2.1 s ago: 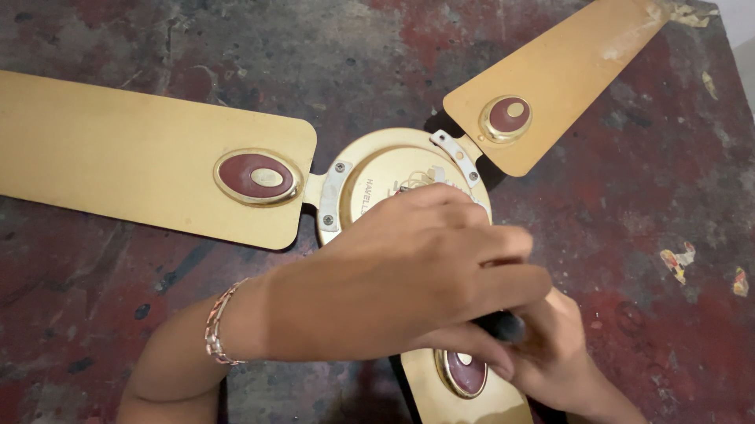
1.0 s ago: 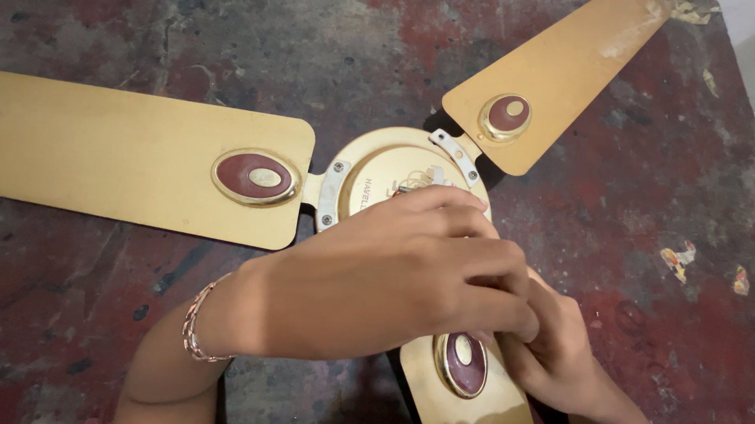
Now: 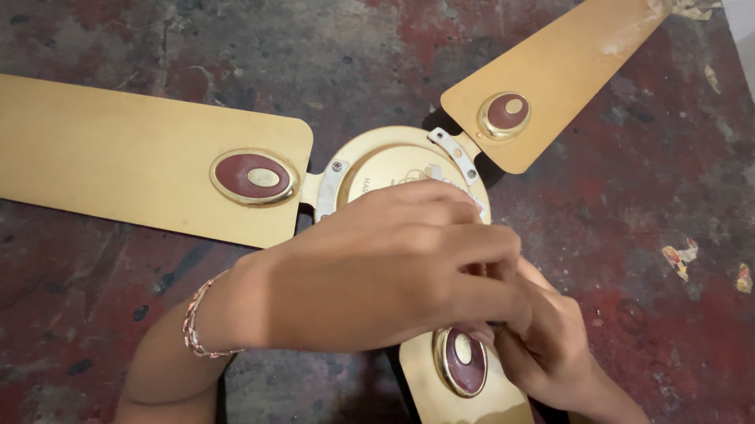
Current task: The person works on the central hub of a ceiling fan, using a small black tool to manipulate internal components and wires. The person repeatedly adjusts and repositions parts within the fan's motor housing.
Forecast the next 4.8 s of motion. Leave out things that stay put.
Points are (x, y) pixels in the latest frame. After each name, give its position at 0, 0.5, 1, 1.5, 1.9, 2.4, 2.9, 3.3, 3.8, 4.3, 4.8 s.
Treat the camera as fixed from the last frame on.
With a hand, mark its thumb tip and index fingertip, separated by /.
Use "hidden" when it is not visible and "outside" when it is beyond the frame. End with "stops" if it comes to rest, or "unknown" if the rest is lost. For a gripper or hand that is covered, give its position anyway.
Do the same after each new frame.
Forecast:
small black screwdriver: (477, 271) (486, 298) (497, 329) (501, 327) (504, 325) (506, 322) (508, 319) (516, 327) (514, 320) (501, 295) (511, 328)
left hand: (484, 329)/(523, 325) (496, 330)/(552, 326) (498, 371)/(526, 314) (486, 320)/(529, 307) (503, 409)/(564, 318) (493, 328)/(539, 328) (505, 408)/(555, 309) (477, 315)/(533, 326) (517, 346)/(536, 295) (483, 323)/(509, 316) (509, 353)/(523, 306)
right hand: (495, 318)/(473, 301) (493, 309)/(482, 289) (455, 344)/(470, 288) (476, 322)/(465, 288) (461, 329)/(481, 273) (469, 329)/(471, 287) (468, 321)/(486, 277) (470, 321)/(470, 290) (484, 319)/(493, 269) (501, 321)/(483, 296) (471, 329)/(487, 288)

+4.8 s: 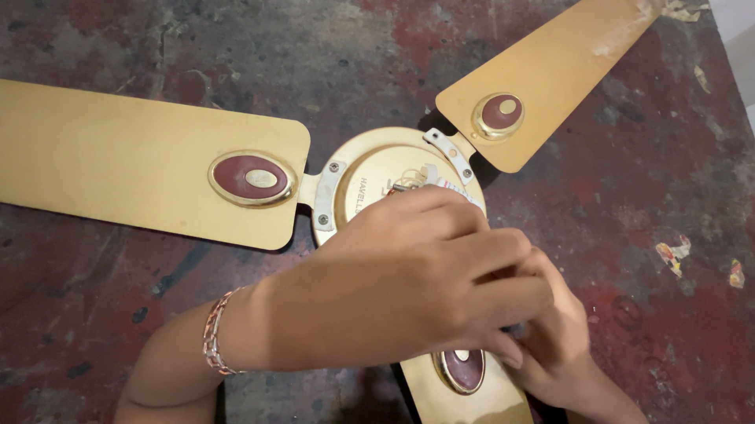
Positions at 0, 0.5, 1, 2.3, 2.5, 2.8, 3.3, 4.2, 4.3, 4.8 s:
small black screwdriver: (510, 327) (497, 288) (499, 316) (497, 313) (491, 312) (489, 311) (503, 335) (491, 317) stops
left hand: (508, 353)/(522, 306) (488, 314)/(511, 307) (495, 333)/(498, 332) (525, 334)/(530, 320) (500, 345)/(517, 328) (502, 320)/(514, 314) (500, 359)/(545, 341) (474, 357)/(539, 344) (503, 345)/(542, 327) (472, 346)/(543, 339)
right hand: (470, 328)/(486, 287) (477, 325)/(502, 297) (476, 316)/(506, 295) (468, 315)/(485, 287) (468, 316)/(486, 288) (471, 317)/(488, 289) (472, 322)/(490, 303) (480, 336)/(483, 307) (485, 327)/(488, 300) (478, 325)/(483, 296)

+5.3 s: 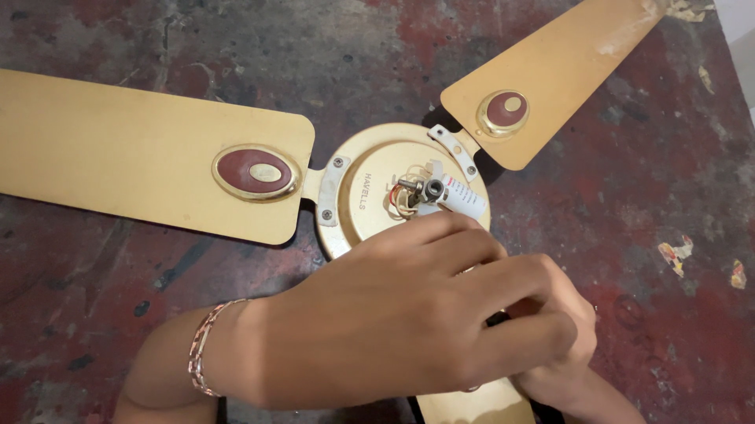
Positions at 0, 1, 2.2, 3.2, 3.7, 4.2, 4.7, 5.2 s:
small black screwdriver: (498, 318) (503, 319) (496, 308) (496, 322) (494, 309) (500, 308) (502, 314) (493, 292)
left hand: (499, 332)/(543, 323) (482, 339)/(549, 326) (492, 357)/(546, 320) (499, 337)/(532, 328) (482, 347)/(554, 317) (500, 328)/(542, 319) (503, 328)/(548, 313) (491, 317)/(536, 278)
right hand: (481, 314)/(495, 287) (474, 312)/(490, 277) (472, 338)/(489, 286) (467, 317)/(479, 283) (470, 329)/(476, 297) (464, 316)/(482, 271) (469, 301)/(480, 271) (464, 314)/(477, 273)

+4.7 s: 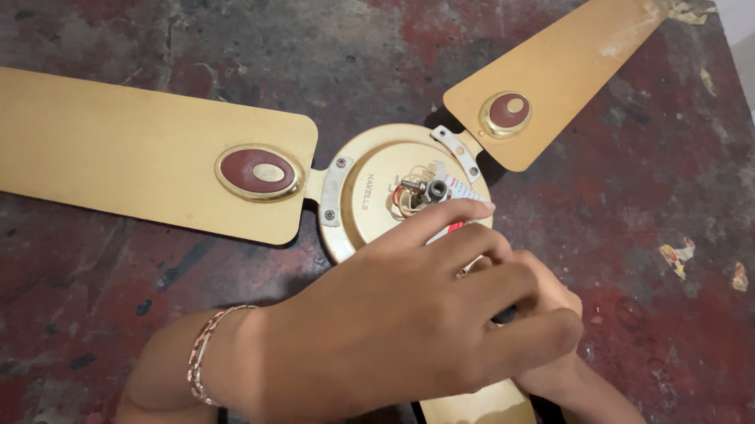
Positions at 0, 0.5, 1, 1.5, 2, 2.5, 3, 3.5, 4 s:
small black screwdriver: (504, 316) (495, 294) (489, 313) (499, 314) (502, 318) (502, 326) (501, 333) (514, 317) (515, 338)
left hand: (506, 330)/(552, 316) (494, 319)/(540, 281) (490, 324)/(518, 309) (500, 343)/(515, 324) (508, 348)/(529, 330) (513, 381)/(537, 343) (492, 356)/(524, 336) (485, 339)/(511, 325) (498, 368)/(564, 354)
right hand: (471, 302)/(481, 272) (465, 316)/(479, 275) (469, 314)/(476, 276) (463, 320)/(474, 275) (464, 318)/(474, 277) (465, 316)/(472, 281) (465, 315)/(470, 284) (478, 309)/(483, 275) (469, 318)/(475, 283)

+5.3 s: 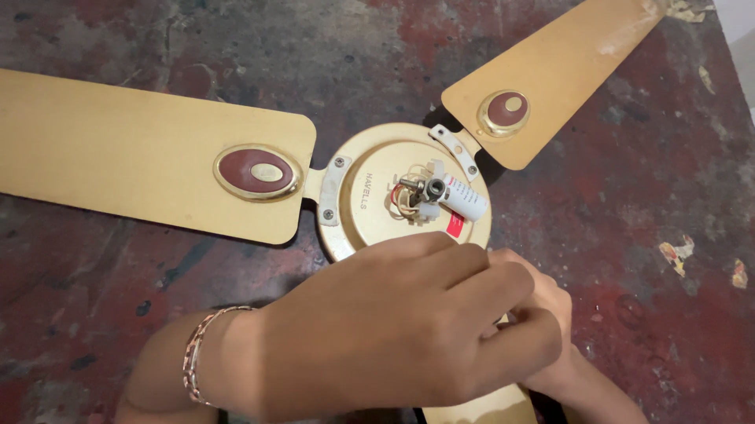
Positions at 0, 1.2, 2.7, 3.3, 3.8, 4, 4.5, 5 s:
small black screwdriver: (508, 319) (499, 312) hidden hidden hidden hidden (504, 291) (502, 294)
left hand: (500, 343)/(520, 324) (472, 359)/(528, 337) (474, 347)/(476, 337) (504, 372)/(499, 330) (477, 362)/(485, 339) (475, 329)/(495, 322) (471, 362)/(499, 307) (461, 336)/(484, 312)
right hand: (468, 317)/(479, 279) (457, 313)/(476, 294) (471, 317)/(483, 298) (473, 309)/(482, 294) (465, 313)/(470, 285) (463, 309)/(462, 275) (468, 329)/(481, 303) (446, 331)/(468, 304)

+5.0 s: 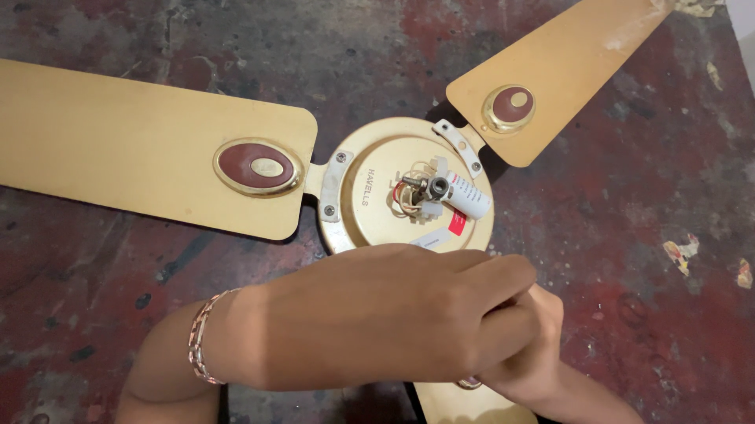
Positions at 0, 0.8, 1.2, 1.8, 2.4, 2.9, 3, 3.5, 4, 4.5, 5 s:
small black screwdriver: (506, 295) (502, 300) (503, 285) (478, 218) (419, 92) (444, 101) (447, 105) (437, 123) (447, 120) (439, 134) (431, 146)
left hand: (463, 338)/(488, 314) (478, 340)/(490, 313) (460, 311)/(488, 297) (442, 275)/(476, 245) (398, 135)/(443, 84) (422, 117)/(437, 72) (424, 115)/(439, 69) (414, 128)/(436, 78) (421, 138)/(426, 93) (419, 135)/(419, 102) (420, 130)/(437, 93)
right hand: (448, 331)/(470, 304) (462, 312)/(477, 294) (458, 301)/(484, 270) (424, 245)/(441, 216) (412, 144)/(417, 106) (427, 145)/(435, 115) (429, 139)/(430, 115) (416, 151)/(429, 143) (425, 177)/(429, 146) (426, 191)/(433, 169) (439, 207)/(429, 173)

